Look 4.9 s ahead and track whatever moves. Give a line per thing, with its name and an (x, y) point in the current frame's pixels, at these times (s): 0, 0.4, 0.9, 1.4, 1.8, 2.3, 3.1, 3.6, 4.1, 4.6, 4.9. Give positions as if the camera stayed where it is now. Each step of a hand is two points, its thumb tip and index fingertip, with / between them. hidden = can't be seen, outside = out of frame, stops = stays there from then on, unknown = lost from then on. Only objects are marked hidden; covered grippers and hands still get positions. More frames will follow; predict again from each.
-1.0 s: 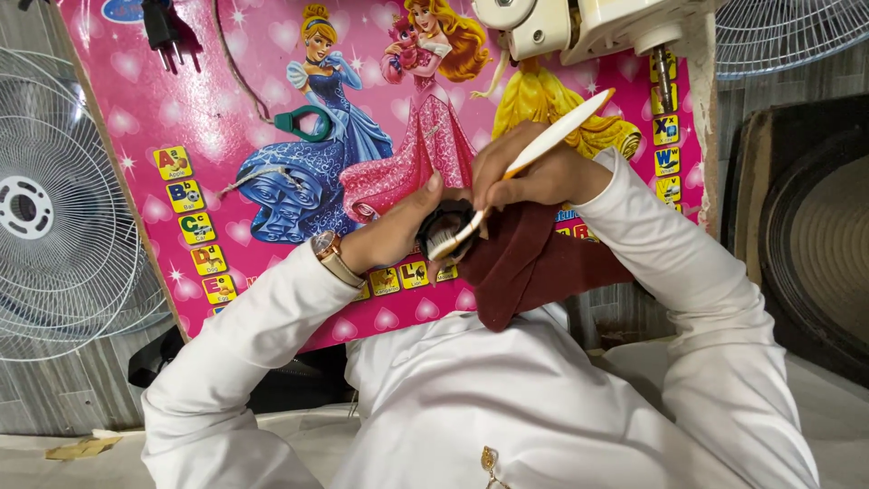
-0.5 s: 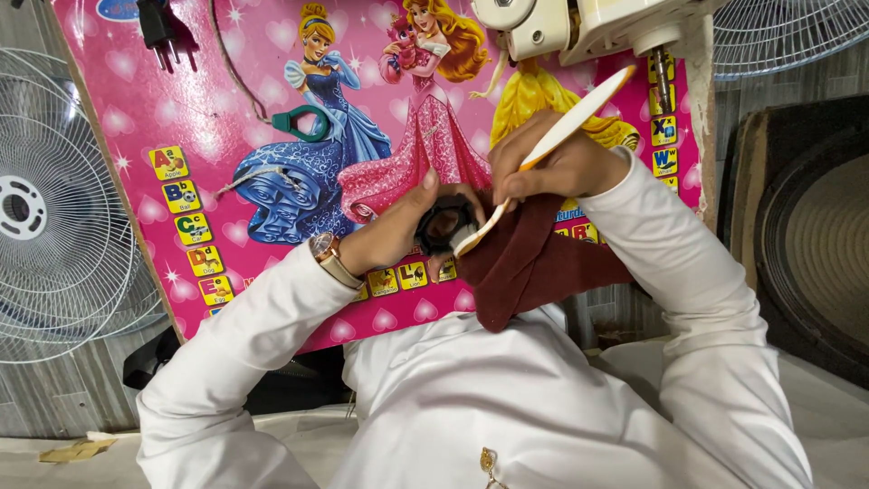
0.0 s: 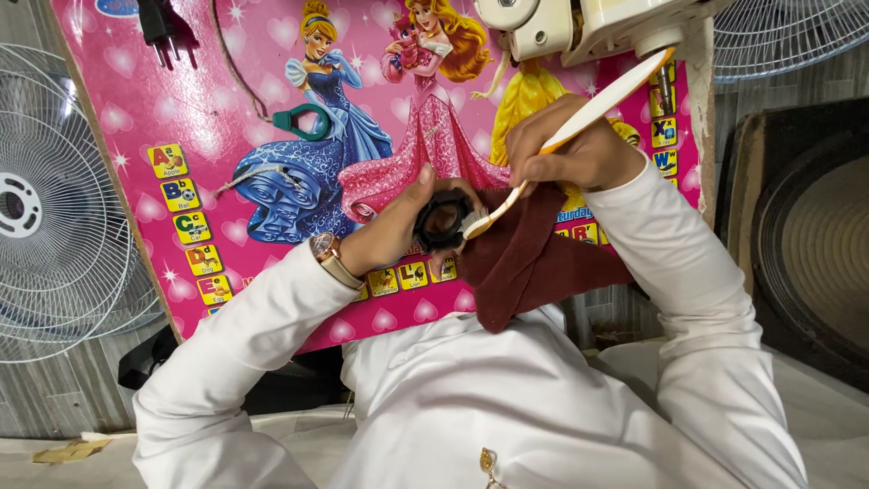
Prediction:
white and orange toothbrush: (568, 132) (578, 126) (577, 125) (572, 140) (586, 97) (542, 133) (541, 107) (452, 91) stops
black plastic ring nut: (443, 221) (443, 216) (438, 215) (447, 226) (458, 208) (471, 222) (425, 159) (429, 152) (434, 153) (435, 153) (434, 163)
left hand: (420, 164)/(478, 214) (421, 164)/(477, 213) (420, 158)/(479, 200) (431, 168)/(481, 221) (478, 253)/(477, 177) (473, 264)/(478, 185) (399, 148)/(443, 133) (390, 124)/(432, 132) (404, 129)/(437, 131) (425, 143)/(440, 134) (440, 152)/(442, 147)
right hand: (516, 178)/(519, 186) (530, 170)/(527, 175) (531, 155)/(525, 168) (536, 171)/(530, 174) (569, 112)/(563, 103) (497, 155)/(510, 158) (511, 102)/(512, 85) (472, 182)/(476, 169) (494, 201)/(503, 189) (541, 288)/(535, 282) (444, 202)/(447, 132)

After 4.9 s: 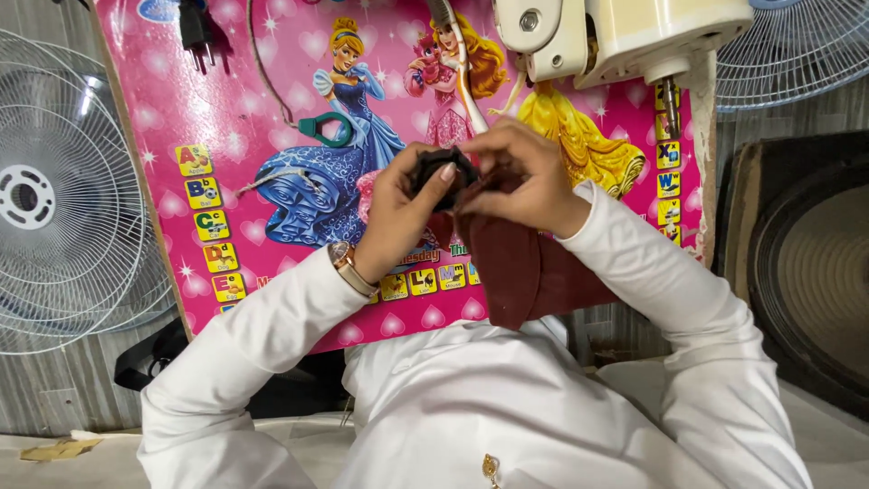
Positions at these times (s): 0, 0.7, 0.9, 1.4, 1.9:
black plastic ring nut: (444, 178) (454, 208) (451, 206) (450, 208) (448, 195)
maroon cloth: (527, 258) (530, 275) (531, 279) (531, 273) (637, 202)
left hand: (450, 168)/(452, 164) (453, 190)/(461, 219) (448, 189)/(459, 215) (443, 186)/(454, 222) (439, 178)/(453, 211)
right hand: (454, 215)/(459, 149) (486, 229)/(461, 204) (463, 250)/(458, 212) (489, 195)/(483, 168) (758, 112)/(762, 75)

